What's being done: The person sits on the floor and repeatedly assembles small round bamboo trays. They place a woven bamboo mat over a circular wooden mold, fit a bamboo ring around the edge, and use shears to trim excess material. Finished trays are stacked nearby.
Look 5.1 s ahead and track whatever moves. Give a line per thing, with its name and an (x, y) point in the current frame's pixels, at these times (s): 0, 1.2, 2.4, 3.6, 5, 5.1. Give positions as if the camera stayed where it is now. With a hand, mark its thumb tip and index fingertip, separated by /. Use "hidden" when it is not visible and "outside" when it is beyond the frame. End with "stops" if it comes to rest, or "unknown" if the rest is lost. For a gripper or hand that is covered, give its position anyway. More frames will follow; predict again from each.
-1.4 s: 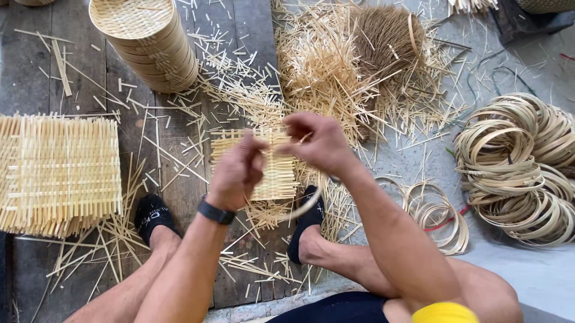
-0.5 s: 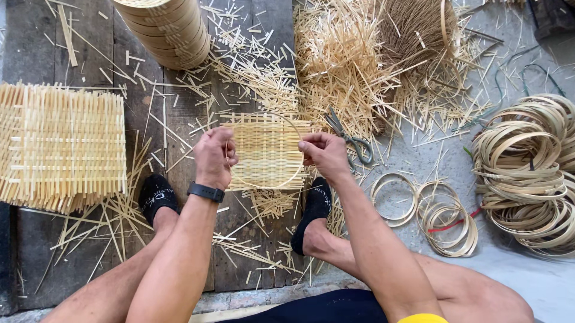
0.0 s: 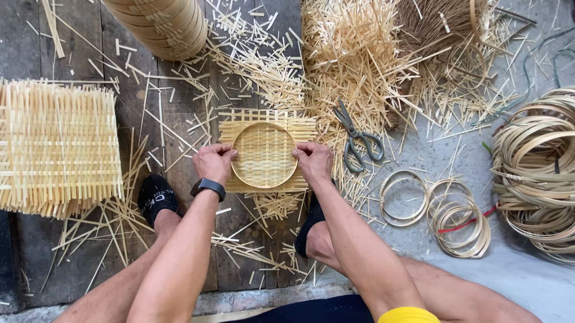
woven bamboo mat: (266, 153) (266, 153) (270, 151) (271, 149) (277, 146) (275, 147)
metal shears: (354, 135) (354, 135) (354, 135) (351, 139) (316, 158) (311, 157)
left hand: (234, 151)/(229, 145) (233, 155)/(227, 155) (264, 121)/(262, 127) (286, 167)/(246, 135) (294, 161)/(271, 129) (294, 163)/(273, 129)
right hand: (296, 150)/(299, 145) (292, 149)/(294, 145) (271, 122)/(277, 125) (354, 168)/(367, 154) (318, 173)/(333, 159) (318, 169)/(333, 162)

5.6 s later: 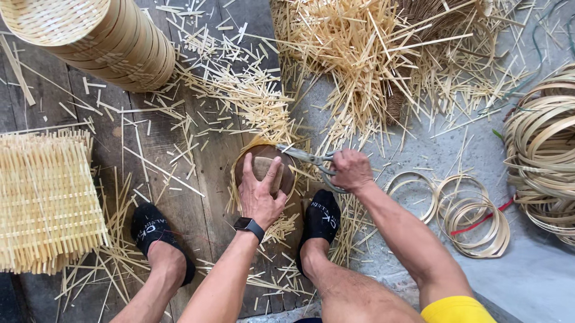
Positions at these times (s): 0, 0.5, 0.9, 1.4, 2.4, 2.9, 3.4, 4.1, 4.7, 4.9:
thin bamboo ring: (264, 174) (265, 178) (264, 178) (262, 177) (265, 177) (267, 177) (270, 179) (275, 182) stops
round wooden mold: (265, 173) (269, 177) (267, 179) (265, 179) (266, 178) (269, 178) (270, 178) (276, 184) stops
metal shears: (317, 161) (314, 160) (316, 161) (318, 160) (311, 156) (306, 156) (308, 155) (358, 140) stops
left hand: (282, 192)/(278, 157) (277, 197)/(276, 156) (270, 204)/(274, 158) (286, 194)/(270, 158) (279, 194)/(249, 159) (268, 199)/(268, 157) (286, 200)/(287, 168) (268, 153)/(265, 151) (247, 168)/(239, 164) (249, 183)/(243, 181)
right hand: (331, 161)/(339, 161) (329, 164)/(338, 159) (336, 161)/(340, 161) (331, 165)/(342, 157) (323, 166)/(337, 153) (320, 164)/(334, 153) (324, 161)/(334, 152) (305, 172)/(309, 167) (301, 181)/(303, 180) (301, 182)/(303, 182)

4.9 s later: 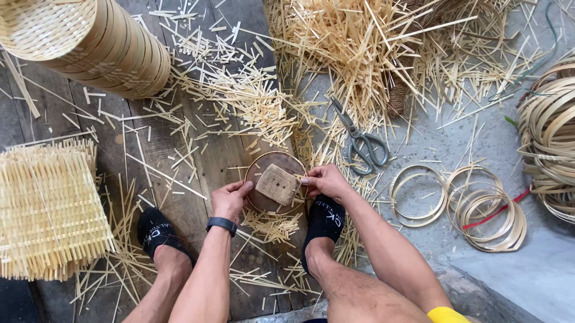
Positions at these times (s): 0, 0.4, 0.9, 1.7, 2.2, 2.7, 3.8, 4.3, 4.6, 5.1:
thin bamboo ring: (276, 182) (273, 174) (269, 175) (243, 176) (245, 137) outside outside stops
woven bamboo mat: hidden hidden hidden (243, 176) (245, 137) outside outside stops
round wooden mold: (276, 183) (270, 173) (270, 173) (349, 148) (353, 155) (349, 155) (269, 163) (262, 159) (262, 162) hidden
woven bamboo mat: (50, 205) (50, 205) (50, 205) (50, 205) (50, 205) (50, 205) (50, 205) (20, 208) (126, 173) (262, 170)
left hand: (251, 183)/(245, 181) (251, 191)/(250, 188) (257, 196)/(257, 188) (212, 160)/(209, 166) (236, 169)/(247, 159) (28, 23)/(47, 23) (244, 158)/(240, 147) (91, 196)/(51, 184) (175, 188)/(172, 167) (245, 183)/(219, 168)
right hand: (302, 179)/(304, 179) (301, 182)/(300, 180) (301, 178)/(302, 173) (342, 157)/(369, 139) (345, 163)/(371, 141) (343, 163)/(369, 139) (299, 148)/(290, 149) (295, 160)/(292, 164) (306, 149)/(298, 151) (294, 161)/(296, 152)

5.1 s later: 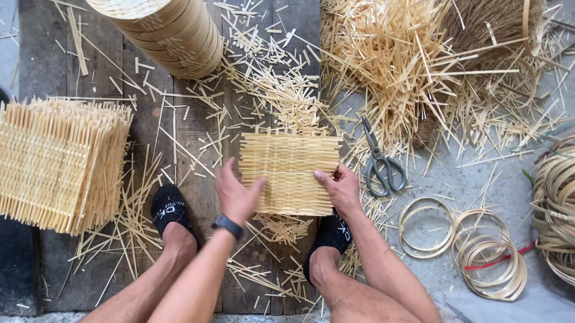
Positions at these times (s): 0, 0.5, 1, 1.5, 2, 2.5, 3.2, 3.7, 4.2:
thin bamboo ring: (427, 227) (427, 227) (440, 238) (455, 239) outside (368, 297) (325, 254) (306, 226) (297, 209)
left hand: (265, 184)/(243, 164) (255, 173)/(247, 164) (231, 169)/(211, 155) (267, 174)/(259, 165) (360, 241)/(369, 230) (300, 177)/(311, 187) (273, 166)/(268, 193) (269, 152)/(270, 171) (258, 146)/(255, 164)
right hand: (315, 174)/(318, 167) (326, 174)/(336, 166) (401, 248)/(410, 247) (421, 244)/(424, 243) (418, 248)/(419, 232) (377, 179)/(362, 176) (368, 160)/(359, 183) (362, 159)/(338, 175) (343, 157)/(337, 179)

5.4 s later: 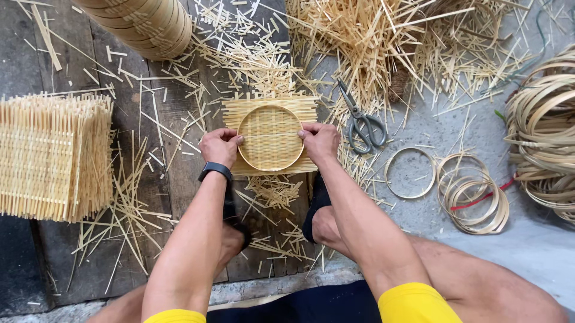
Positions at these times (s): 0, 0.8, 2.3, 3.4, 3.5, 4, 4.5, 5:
metal shears: (358, 116) (358, 116) (358, 116) (347, 142) (337, 146) (317, 140) (320, 134) (315, 135)
left hand: (240, 138)/(234, 134) (242, 140)/(236, 137) (277, 118)/(271, 105) (279, 161)/(268, 115) (272, 165)/(275, 119) (277, 161)/(255, 122) (265, 166)/(272, 128) (284, 162)/(251, 119)
right hand: (301, 133)/(302, 126) (300, 136)/(303, 129) (313, 87)/(311, 98) (336, 158)/(348, 155) (330, 158)/(345, 154) (330, 142)/(338, 140) (331, 137)/(339, 131) (324, 138)/(336, 131)

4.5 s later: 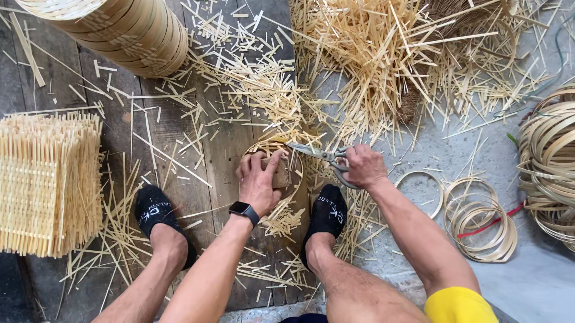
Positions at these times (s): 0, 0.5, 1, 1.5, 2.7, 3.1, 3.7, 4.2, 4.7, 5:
round wooden mold: (271, 171) (274, 172) (276, 172) (278, 169) (269, 170) (269, 169) (273, 173) (277, 178) (283, 186) (284, 184)
metal shears: (328, 156) (323, 157) (317, 156) (316, 153) (321, 156) (322, 154) (326, 151) (347, 140) (369, 142) (369, 142)
thin bamboo ring: (271, 171) (274, 172) (275, 171) (277, 169) (268, 169) (268, 169) (273, 173) (277, 177) (283, 182) (284, 181)
left hand: (270, 193)/(279, 155) (290, 191)/(257, 150) (274, 201)/(279, 150) (290, 189)/(266, 148) (289, 186)/(272, 154) (283, 192)/(284, 161) (273, 201)/(290, 181) (274, 205)/(293, 183) (277, 152)/(272, 151) (281, 150)/(275, 148)
right hand: (340, 161)/(348, 154) (333, 162)/(345, 155) (334, 162)/(343, 153) (329, 163)/(341, 153) (334, 161)/(344, 155) (336, 156)/(345, 155) (334, 163)/(350, 154) (353, 155)/(367, 156) (309, 176)/(312, 172) (305, 174)/(307, 174)

